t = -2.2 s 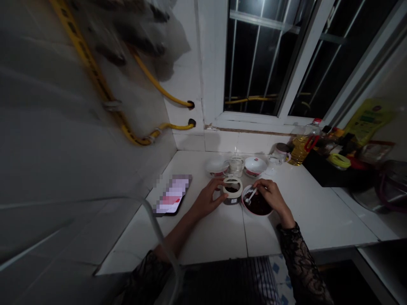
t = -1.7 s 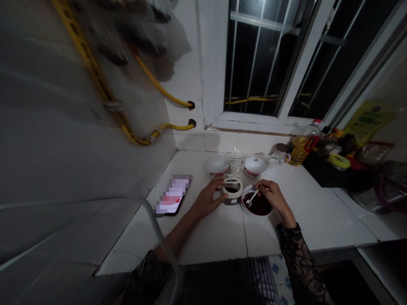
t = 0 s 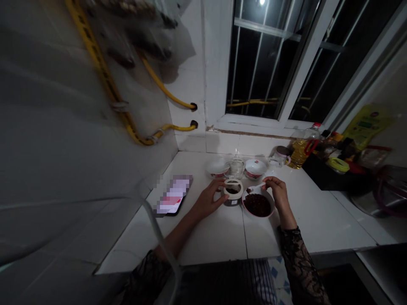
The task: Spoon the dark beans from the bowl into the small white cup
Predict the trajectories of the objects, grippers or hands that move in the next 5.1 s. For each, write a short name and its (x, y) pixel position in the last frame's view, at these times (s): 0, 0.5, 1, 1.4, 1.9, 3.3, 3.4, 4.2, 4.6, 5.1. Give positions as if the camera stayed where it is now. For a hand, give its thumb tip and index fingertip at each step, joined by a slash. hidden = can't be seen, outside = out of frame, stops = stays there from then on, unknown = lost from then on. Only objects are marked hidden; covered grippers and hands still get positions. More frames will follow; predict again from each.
small white plastic spoon: (256, 187) (247, 185) (255, 198) (257, 196) (258, 195) (254, 198) (255, 196) (257, 194) (254, 183) (258, 186)
right hand: (265, 180)/(264, 182) (258, 182)/(251, 184) (259, 191)/(255, 194) (265, 186)/(261, 188) (266, 186)/(262, 187) (258, 189)/(254, 192) (260, 188)/(257, 190) (265, 185)/(262, 186) (264, 178)/(260, 179) (267, 181)/(262, 182)

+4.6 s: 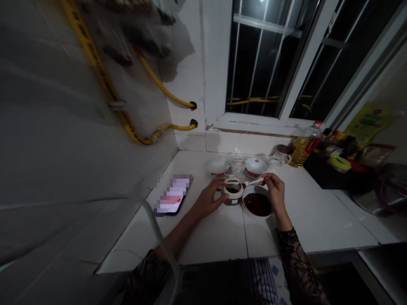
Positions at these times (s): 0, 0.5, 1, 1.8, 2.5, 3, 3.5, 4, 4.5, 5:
small white plastic spoon: (254, 182) (258, 185) (254, 195) (256, 193) (242, 186) (253, 199) (258, 196) (258, 194) (258, 190) (251, 181)
right hand: (264, 177)/(260, 178) (267, 180)/(262, 181) (259, 187)/(255, 189) (264, 184)/(261, 186) (252, 184)/(245, 186) (258, 191)/(254, 194) (264, 187)/(260, 188) (265, 184)/(262, 186) (266, 180)/(264, 182) (262, 179)/(256, 180)

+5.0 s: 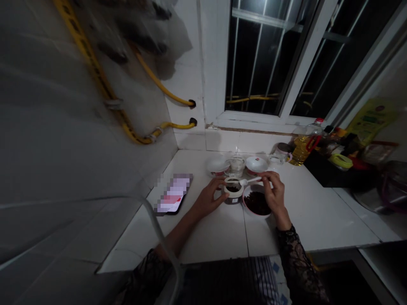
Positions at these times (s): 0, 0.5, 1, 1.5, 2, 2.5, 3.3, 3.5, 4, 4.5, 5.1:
small white plastic spoon: (251, 180) (255, 197) (258, 194) (258, 193) (257, 190) (243, 185) (255, 195) (256, 193) (256, 192) (257, 192) (257, 187)
right hand: (263, 178)/(257, 179) (259, 188)/(254, 191) (264, 184)/(261, 186) (265, 184)/(261, 185) (266, 181)/(264, 183) (253, 183)/(245, 185) (261, 186)/(257, 188) (264, 184)/(261, 186) (265, 184)/(262, 185) (265, 183)/(262, 185) (266, 177)/(263, 179)

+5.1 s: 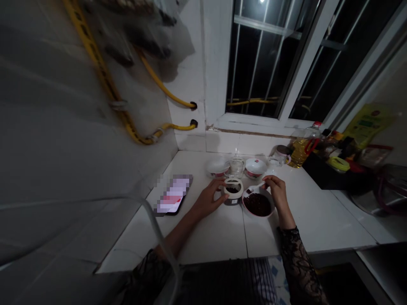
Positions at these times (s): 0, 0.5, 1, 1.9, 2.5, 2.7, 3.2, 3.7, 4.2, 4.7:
small white plastic spoon: (257, 188) (247, 182) (253, 197) (254, 197) (258, 193) (257, 194) (257, 187) (247, 183) (252, 196) (256, 194)
right hand: (265, 179)/(263, 180) (257, 179)/(251, 180) (257, 190)/(253, 192) (256, 190)/(253, 194) (265, 185)/(263, 186) (265, 185)/(262, 186) (266, 180)/(264, 181) (258, 181)/(252, 182) (257, 187)/(252, 191) (262, 185)/(260, 187)

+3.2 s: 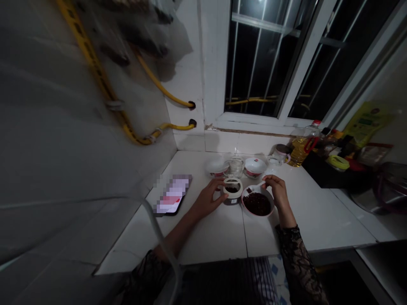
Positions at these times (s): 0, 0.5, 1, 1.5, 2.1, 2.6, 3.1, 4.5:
small white plastic spoon: (257, 186) (247, 182) (252, 195) (256, 194) (257, 194) (257, 192) (254, 182) (257, 195)
right hand: (265, 179)/(263, 180) (258, 180)/(251, 181) (256, 186)/(252, 190) (262, 185)/(260, 186) (263, 184)/(261, 186) (264, 184)/(261, 185) (263, 175)/(260, 176) (263, 184)/(261, 186)

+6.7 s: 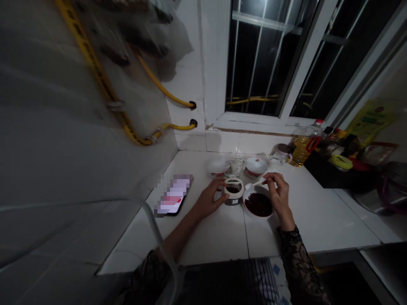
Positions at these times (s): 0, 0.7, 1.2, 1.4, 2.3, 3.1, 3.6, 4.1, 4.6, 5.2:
small white plastic spoon: (259, 182) (257, 197) (255, 198) (256, 198) (260, 194) (260, 192) (258, 186) (250, 182) (256, 197) (253, 196)
right hand: (267, 178)/(260, 179) (263, 187)/(258, 189) (260, 190)/(256, 192) (262, 189)/(258, 191) (267, 184)/(264, 185) (267, 184)/(265, 185) (267, 178)/(264, 179) (260, 180)/(253, 180) (259, 189)/(255, 192) (258, 187)/(254, 191)

